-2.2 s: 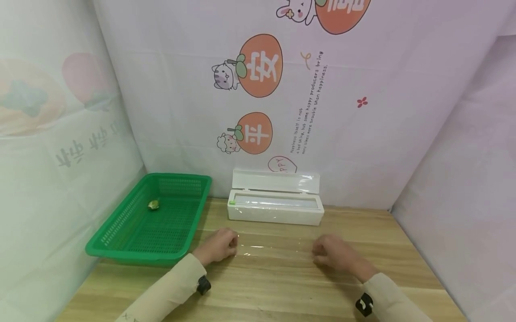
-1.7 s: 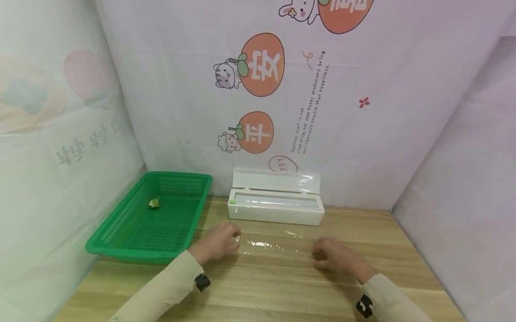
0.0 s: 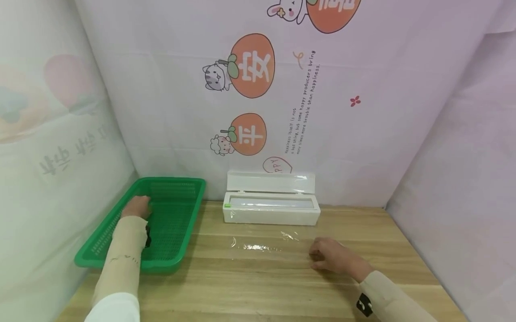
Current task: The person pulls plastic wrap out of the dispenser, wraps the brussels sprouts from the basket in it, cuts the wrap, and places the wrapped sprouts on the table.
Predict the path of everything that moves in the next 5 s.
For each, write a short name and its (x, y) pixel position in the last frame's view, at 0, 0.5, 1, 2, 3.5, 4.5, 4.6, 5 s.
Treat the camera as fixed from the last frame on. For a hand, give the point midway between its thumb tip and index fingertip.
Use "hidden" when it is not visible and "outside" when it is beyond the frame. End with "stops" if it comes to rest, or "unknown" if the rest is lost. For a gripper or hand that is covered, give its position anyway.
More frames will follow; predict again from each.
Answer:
green brussels sprout: hidden hidden hidden (179, 197) (270, 241) stops
clear plastic wrap sheet: (270, 243) (269, 243) (269, 243) (269, 244) (283, 243) (282, 242) (281, 242) (277, 242)
left hand: (154, 205) (153, 212) (151, 211) (188, 199) (276, 244) (275, 243) (270, 244) (241, 256)

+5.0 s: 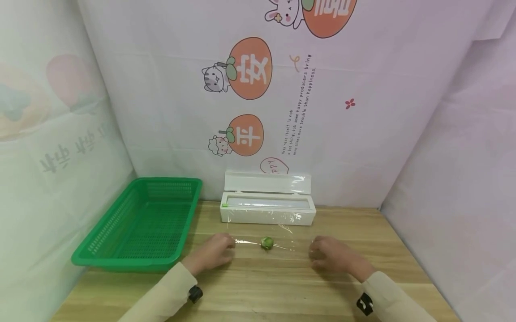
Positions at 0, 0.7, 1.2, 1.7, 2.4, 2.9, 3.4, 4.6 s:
clear plastic wrap sheet: (273, 241) (269, 238) (270, 238) (270, 237) (269, 230) stops
left hand: (238, 254) (232, 260) (232, 256) (233, 250) (235, 232) (234, 233) (235, 234) (265, 239)
right hand: (316, 260) (314, 262) (315, 259) (316, 255) (316, 238) (313, 237) (313, 238) (288, 239)

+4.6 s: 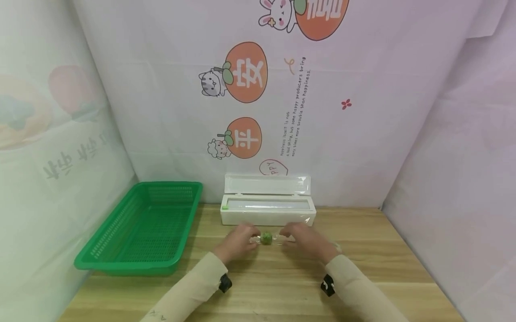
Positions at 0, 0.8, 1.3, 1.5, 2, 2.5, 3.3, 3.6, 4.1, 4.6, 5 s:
green brussels sprout: (266, 238) (266, 234) (266, 233) (267, 233) (266, 227) stops
clear plastic wrap sheet: (269, 234) (264, 229) (264, 229) (265, 230) (263, 226) (265, 224) (264, 223) (263, 225) (256, 227) (251, 225) (251, 225)
left hand: (264, 240) (266, 238) (270, 232) (271, 233) (271, 231) (269, 228) (267, 229) (265, 231) (248, 210) (233, 205) (234, 205)
right hand: (287, 240) (273, 237) (269, 232) (269, 234) (273, 230) (271, 228) (272, 228) (273, 231) (270, 225) (259, 215) (248, 212)

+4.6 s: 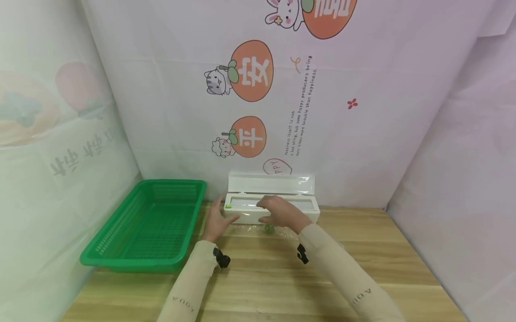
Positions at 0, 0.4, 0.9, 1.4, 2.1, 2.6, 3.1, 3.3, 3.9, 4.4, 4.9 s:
green slide cutter tab: (228, 206) (228, 206) (228, 206) (228, 206) (229, 205) hidden hidden hidden (315, 207) stops
left hand: (236, 204) (238, 204) (238, 205) (238, 204) (238, 204) (237, 204) (237, 205) (237, 205) (231, 206) (259, 223) (271, 230)
right hand: (263, 214) (251, 211) (239, 208) (234, 206) (236, 206) (251, 206) (300, 209) (314, 208) (320, 210) (294, 220) (277, 231)

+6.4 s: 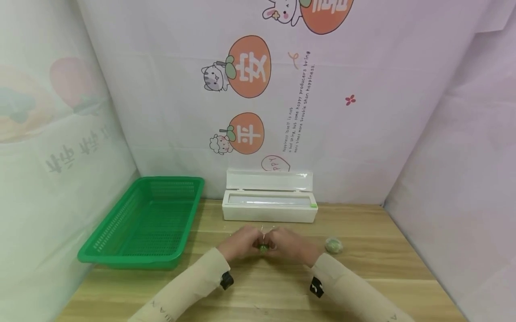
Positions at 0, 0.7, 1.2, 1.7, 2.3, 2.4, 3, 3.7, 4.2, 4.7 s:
green brussels sprout: (264, 245) (263, 246) (263, 244) (262, 241) (262, 235) (262, 234) (263, 229) (262, 239) (262, 235) (256, 233)
clear plastic wrap sheet: (264, 240) (260, 244) (258, 242) (258, 240) (259, 234) (260, 232) (258, 228) (258, 237) (265, 235) (267, 232)
left hand: (268, 250) (267, 249) (267, 246) (267, 244) (267, 236) (267, 233) (266, 231) (267, 240) (267, 239) (262, 237)
right hand: (269, 251) (271, 247) (270, 248) (270, 244) (268, 239) (268, 239) (269, 233) (268, 243) (281, 230) (295, 225)

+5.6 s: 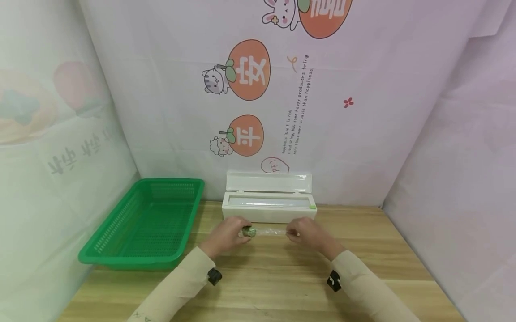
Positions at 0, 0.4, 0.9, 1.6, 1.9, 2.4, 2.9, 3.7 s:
green brussels sprout: (249, 232) (247, 231) (250, 231) (251, 228) (253, 229) (265, 234) (277, 240) (265, 231)
clear plastic wrap sheet: (265, 232) (265, 231) (264, 231) (265, 227) (266, 227) (268, 232) (277, 239) (265, 230)
left hand: (256, 234) (254, 233) (256, 233) (258, 232) (259, 232) (271, 237) (283, 242) (275, 234)
right hand: (293, 236) (291, 236) (287, 230) (292, 226) (292, 226) (283, 230) (269, 236) (273, 231)

